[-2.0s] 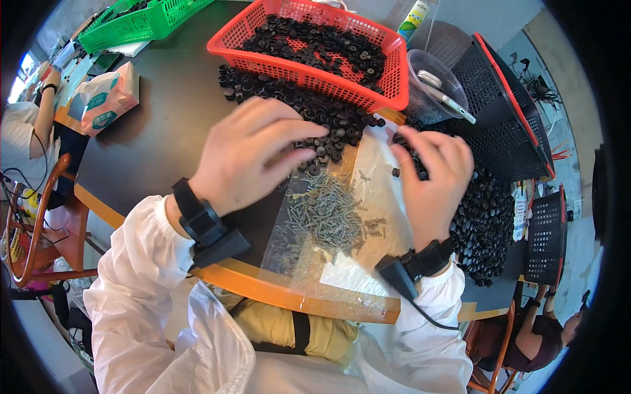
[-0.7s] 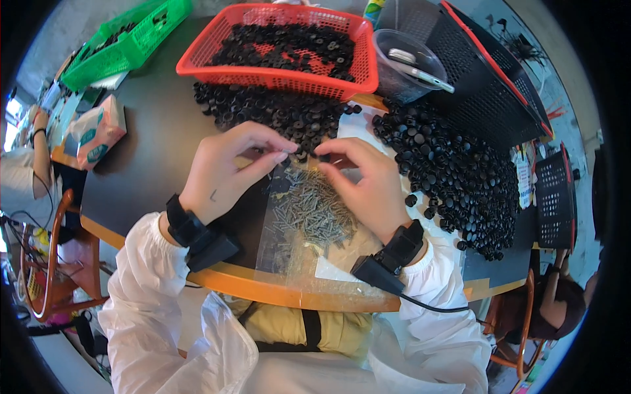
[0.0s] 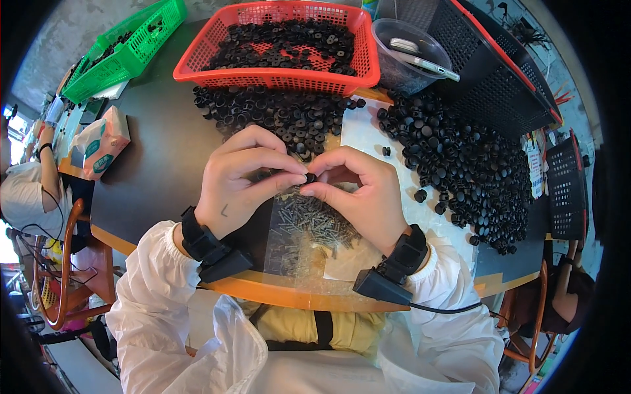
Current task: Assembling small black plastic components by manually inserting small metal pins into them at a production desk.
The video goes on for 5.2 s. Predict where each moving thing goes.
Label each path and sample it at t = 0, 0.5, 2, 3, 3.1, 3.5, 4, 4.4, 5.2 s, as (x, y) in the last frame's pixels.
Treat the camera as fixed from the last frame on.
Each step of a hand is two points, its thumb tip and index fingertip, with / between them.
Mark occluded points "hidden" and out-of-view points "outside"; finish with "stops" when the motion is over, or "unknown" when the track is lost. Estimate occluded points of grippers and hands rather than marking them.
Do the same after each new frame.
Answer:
small black plastic wheel: (311, 178) (312, 180) (325, 155) (310, 171) (311, 170) (316, 164) (312, 169) (312, 171) (313, 179)
small black plastic cap: hidden hidden hidden (291, 170) (298, 172) (297, 164) (300, 168) (302, 172) (304, 179)
left hand: (293, 181)/(295, 171) (294, 183)/(297, 173) (261, 140)/(247, 118) (302, 195)/(297, 157) (304, 199)/(301, 160) (296, 183)/(298, 151) (300, 187)/(296, 156) (299, 189)/(295, 161) (298, 190)/(302, 166)
right hand: (307, 190)/(313, 172) (311, 191)/(307, 169) (326, 168)/(326, 148) (310, 184)/(311, 164) (312, 184)/(313, 163) (318, 176)/(321, 154) (313, 181)/(314, 161) (315, 181)/(313, 160) (313, 191)/(319, 174)

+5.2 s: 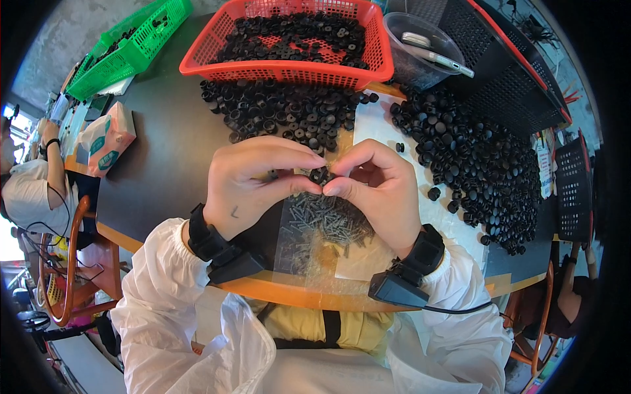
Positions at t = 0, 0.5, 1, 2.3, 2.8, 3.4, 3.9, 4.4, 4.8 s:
small black plastic wheel: (325, 176) (327, 202) (392, 112) hidden hidden hidden hidden hidden hidden
small black plastic cap: (317, 175) (319, 203) (389, 112) hidden hidden hidden hidden hidden hidden
small black plastic wheel: hidden hidden hidden (351, 126) (354, 123) (350, 136) (324, 173) stops
left hand: (310, 187)/(314, 162) (313, 205)/(327, 193) (294, 170)/(292, 145) (299, 215)/(297, 203) (297, 215)/(294, 203) (294, 214)/(295, 204) (295, 185)/(300, 170) (297, 181)/(303, 173) (302, 186)/(309, 157)
right hand: (325, 189)/(331, 171) (328, 204)/(314, 186) (400, 126)/(397, 100) (356, 133)/(361, 123) (357, 132)/(357, 118) (352, 146)/(354, 127) (328, 184)/(323, 164) (326, 185)/(321, 166) (327, 186)/(318, 168)

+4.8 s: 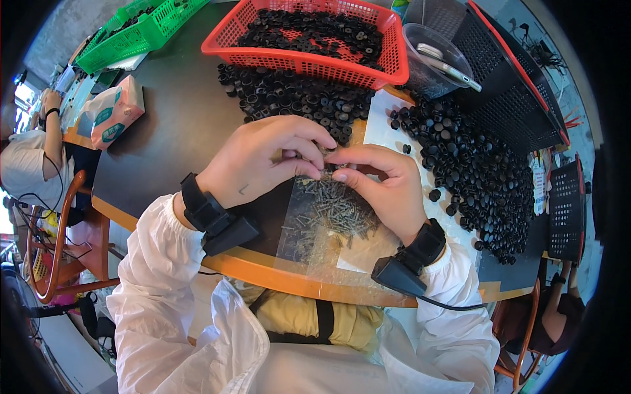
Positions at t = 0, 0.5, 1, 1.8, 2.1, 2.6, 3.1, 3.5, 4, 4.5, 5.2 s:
small black plastic wheel: (332, 167) (338, 161) (334, 163) (328, 167) (337, 162) (342, 162) (347, 161) (350, 161) (357, 149) (345, 152) (341, 157)
small metal pin: hidden hidden hidden (320, 164) (328, 158) (328, 178) hidden hidden hidden hidden hidden
left hand: (313, 174)/(324, 147) (316, 176)/(325, 148) (317, 185)/(318, 179) (329, 188)/(319, 156) (320, 168)/(317, 157) (316, 178)/(319, 166) (317, 164)/(320, 155) (314, 166)/(322, 152) (314, 168)/(318, 156) (311, 155)/(323, 144) (313, 153)/(306, 145)
right hand: (337, 177)/(330, 158) (340, 171)/(338, 154) (330, 188)/(321, 171) (334, 178)/(326, 158) (338, 170)/(331, 150) (330, 184)/(330, 174) (336, 177)/(332, 171) (346, 168)/(348, 155) (350, 155)/(355, 130) (341, 165)/(350, 148) (342, 169)/(347, 152)

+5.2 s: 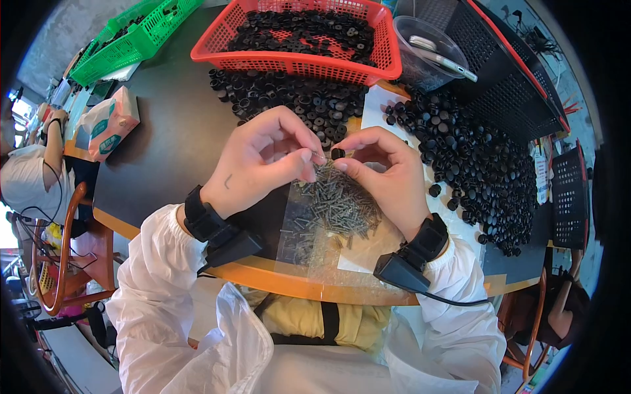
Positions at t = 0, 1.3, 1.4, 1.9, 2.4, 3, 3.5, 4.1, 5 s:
small black plastic wheel: (337, 154) (333, 176) (332, 175) (346, 155) (359, 137) (360, 139) (357, 140) (350, 146) (353, 153)
small black plastic cap: hidden hidden hidden hidden hidden (298, 98) (339, 136) (340, 146) (345, 152)
left hand: (307, 152)/(300, 144) (323, 183)/(324, 124) (322, 186)/(325, 125) (311, 116)/(321, 100) (309, 116)/(315, 97) (290, 107)/(295, 89) (331, 149)/(340, 122) (334, 161)/(339, 133) (340, 171)/(346, 137)
right hand: (338, 166)/(342, 149) (338, 184)/(336, 166) (338, 186)/(335, 167) (361, 146)/(364, 129) (356, 146)/(360, 129) (357, 148)/(362, 130) (351, 152)/(360, 135) (345, 158)/(354, 140) (346, 168)/(358, 146)

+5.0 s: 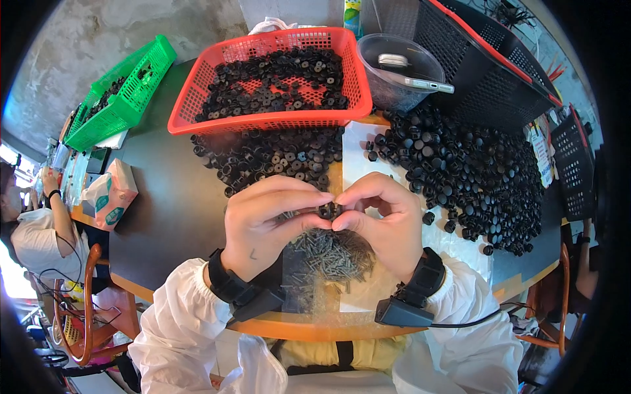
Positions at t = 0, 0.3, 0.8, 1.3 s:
small black plastic wheel: (335, 210) (338, 214) (334, 216) (339, 236)
small black plastic cap: (326, 211) (329, 215) (327, 216) (333, 236)
left hand: (325, 228)/(324, 196) (323, 226)/(328, 199) (315, 219)/(332, 203) (321, 233)/(336, 225)
right hand: (330, 225)/(338, 202) (331, 228)/(343, 208) (328, 227)/(334, 202) (337, 245)/(326, 224)

